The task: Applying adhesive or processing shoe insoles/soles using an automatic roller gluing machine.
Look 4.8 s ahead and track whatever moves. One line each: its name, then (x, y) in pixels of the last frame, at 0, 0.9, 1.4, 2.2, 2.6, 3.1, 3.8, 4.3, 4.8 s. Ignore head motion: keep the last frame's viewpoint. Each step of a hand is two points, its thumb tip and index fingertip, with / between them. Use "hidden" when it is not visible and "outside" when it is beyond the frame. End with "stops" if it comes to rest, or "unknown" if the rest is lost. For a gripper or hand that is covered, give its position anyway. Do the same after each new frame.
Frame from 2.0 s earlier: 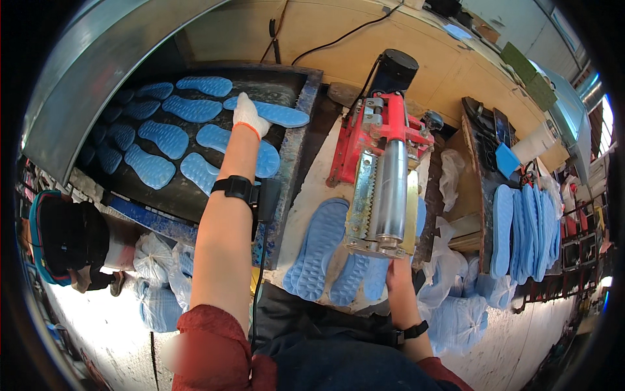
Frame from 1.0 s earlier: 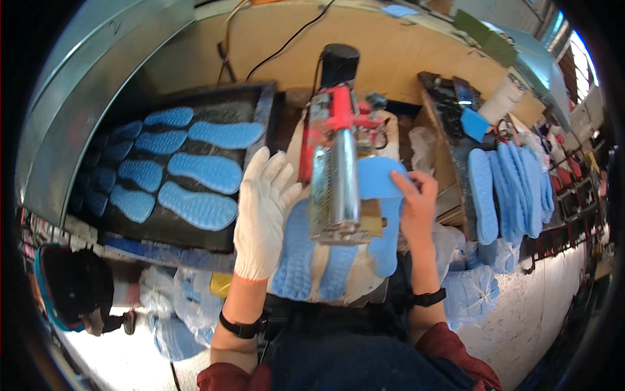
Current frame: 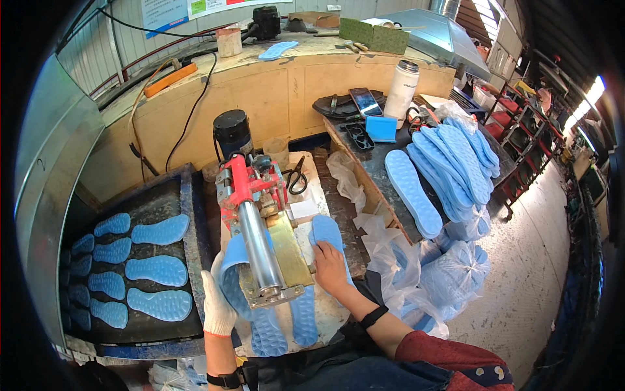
blue textured insole: (231, 272) (152, 207) stops
blue textured insole: (304, 313) (304, 313) (304, 313) (304, 313) (303, 311) (326, 264) (321, 274) (319, 274) (318, 302)
blue textured insole: (267, 327) (267, 327) (267, 327) (269, 321) (265, 310) (263, 316) (265, 326) (268, 320) (268, 319)
left hand: (200, 271)/(223, 254) (135, 203)/(138, 200) (209, 247)/(200, 237) (267, 300)/(241, 282) (252, 286)/(219, 273) (249, 289)/(226, 271) (248, 287)/(234, 284) (253, 290)/(234, 274) (265, 280)/(249, 262)
right hand: (316, 263)/(316, 248) (314, 271)/(313, 255) (319, 262)/(317, 249) (315, 259)/(314, 246) (298, 296)/(300, 276) (320, 245)/(324, 246) (318, 256)/(328, 242) (312, 269)/(325, 240) (310, 270)/(311, 251)

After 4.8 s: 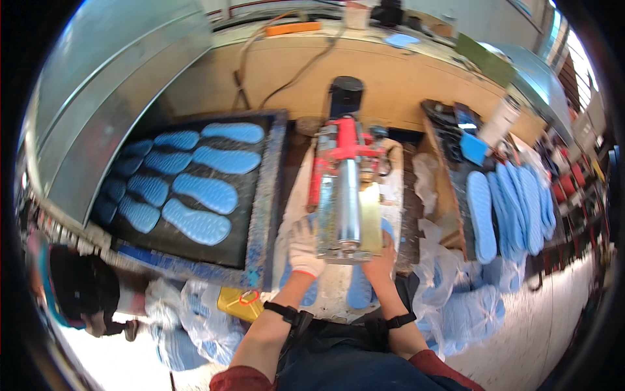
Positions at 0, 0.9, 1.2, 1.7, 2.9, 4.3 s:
blue textured insole: (361, 279) (360, 282) (334, 296) (323, 281) hidden hidden
blue textured insole: (305, 279) (298, 257) (297, 245) (302, 236) (300, 253) (304, 268)
left hand: (317, 241)/(309, 219) (328, 248)/(316, 230) (322, 265)/(320, 253) (302, 230)/(288, 219) (303, 222)/(299, 224) (300, 233)/(299, 225)
right hand: (361, 249)/(370, 231) (365, 246)/(374, 232) (346, 262)/(342, 257) (364, 257)/(366, 256) stops

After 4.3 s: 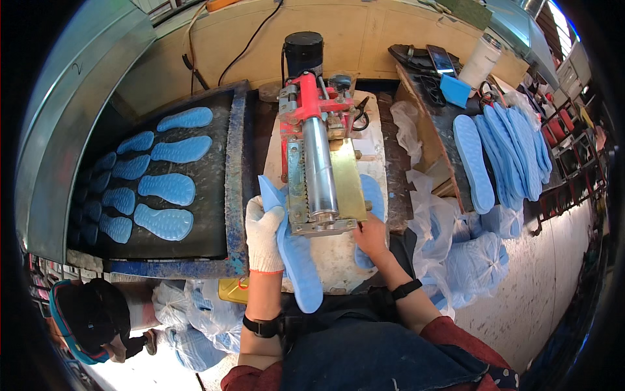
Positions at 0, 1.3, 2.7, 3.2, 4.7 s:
blue textured insole: (370, 200) (372, 200) (389, 179) (339, 175) (222, 204)
blue textured insole: (289, 244) (275, 246) (295, 243) stops
left hand: (278, 207)/(278, 198) (272, 219)/(276, 214) (244, 257)/(246, 241) (237, 194)/(263, 132) (198, 205)/(208, 193)
right hand: (354, 222)/(357, 218) (352, 220)/(357, 221) (417, 206)/(411, 182) (392, 190)/(383, 165) (320, 222)/(326, 210)

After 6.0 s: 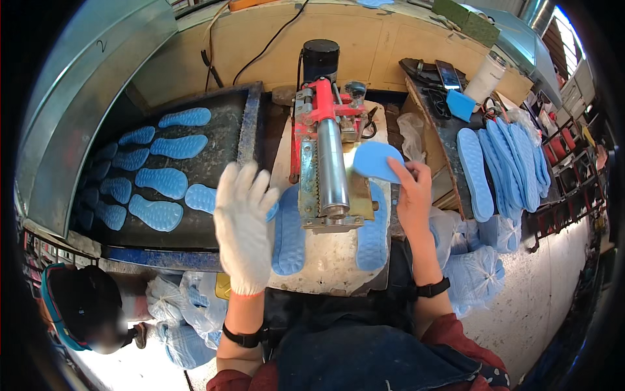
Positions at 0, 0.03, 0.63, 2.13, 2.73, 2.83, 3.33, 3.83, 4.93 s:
blue textured insole: (379, 162) (374, 162) (339, 167) (226, 165) (209, 161) stops
blue textured insole: hidden hidden hidden hidden (383, 197) (396, 172) (353, 167) (324, 167) (233, 123)
left hand: (209, 208)/(230, 167) (212, 203)/(235, 161) (263, 153)/(273, 124) (202, 161)/(188, 169) (272, 207)/(253, 164) (282, 211)/(253, 168) (303, 188)/(291, 139) (270, 165)/(281, 143) (211, 112)/(230, 111)
right hand: (404, 182)/(393, 161) (403, 180)/(387, 160) (368, 207)/(375, 193) (366, 218)/(367, 202) (375, 209)/(375, 202) (393, 195)/(392, 185) (388, 189)/(391, 163) (364, 220)/(365, 207) (368, 223)/(367, 211)

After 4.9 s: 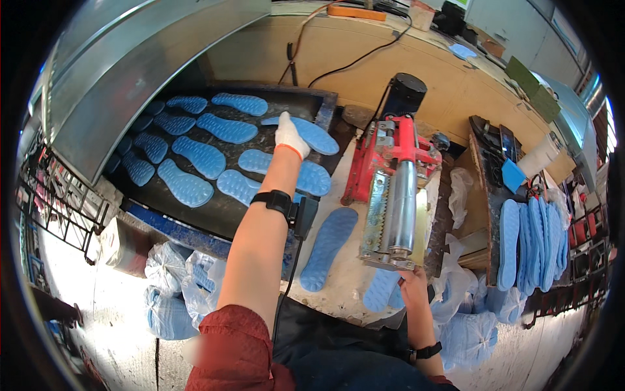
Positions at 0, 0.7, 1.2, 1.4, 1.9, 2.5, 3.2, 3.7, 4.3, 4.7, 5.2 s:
blue textured insole: (383, 287) (438, 244) (410, 210) (411, 208) (383, 202) (320, 197) (299, 105) stops
blue textured insole: hidden (414, 287) (414, 287) (414, 287) (414, 287) (414, 287) (414, 287) (414, 287) (423, 278) (406, 292) (420, 311)
blue textured insole: (327, 248) (327, 248) (327, 248) (327, 248) (327, 248) (327, 248) (327, 248) (327, 248) (340, 269) (342, 274) (341, 283)
left hand: (281, 111)/(299, 116) (311, 187)/(313, 141) (345, 195)/(348, 163) (379, 190)/(375, 152) (340, 191)/(353, 182) (292, 153)/(330, 166) (348, 149)/(346, 111) (342, 157)/(336, 134) (354, 254)/(340, 232) (341, 252)/(339, 234) (355, 270)/(356, 260)
right hand: (399, 266)/(401, 254) (436, 257)/(440, 243) (433, 234)/(434, 213) (439, 236)/(445, 215) (396, 257)/(397, 247) (395, 259)/(403, 248) (391, 262)/(397, 251) (395, 258)/(398, 245) (398, 262)/(423, 249) (395, 263)/(409, 253) (380, 268)/(374, 263)

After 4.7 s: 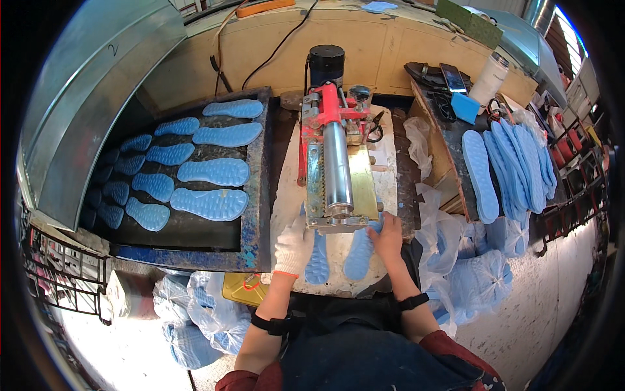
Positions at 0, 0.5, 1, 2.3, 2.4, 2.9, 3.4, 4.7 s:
blue textured insole: (362, 247) (359, 260) (389, 254) (428, 257) (434, 253) (460, 250) (458, 236) (417, 241)
left hand: (312, 230)/(304, 214) (329, 243)/(328, 234) (323, 249)/(324, 238) (297, 256)/(302, 247) (299, 257)/(303, 247) (299, 257)/(304, 247) (293, 259)/(297, 248) (467, 345)/(485, 324)
right hand: (372, 228)/(383, 214) (353, 234)/(347, 232) (369, 238)/(366, 224) (364, 246)/(356, 222) (368, 247)/(358, 222) (392, 256)/(382, 230) (398, 247)/(393, 220) (370, 217)/(378, 218)

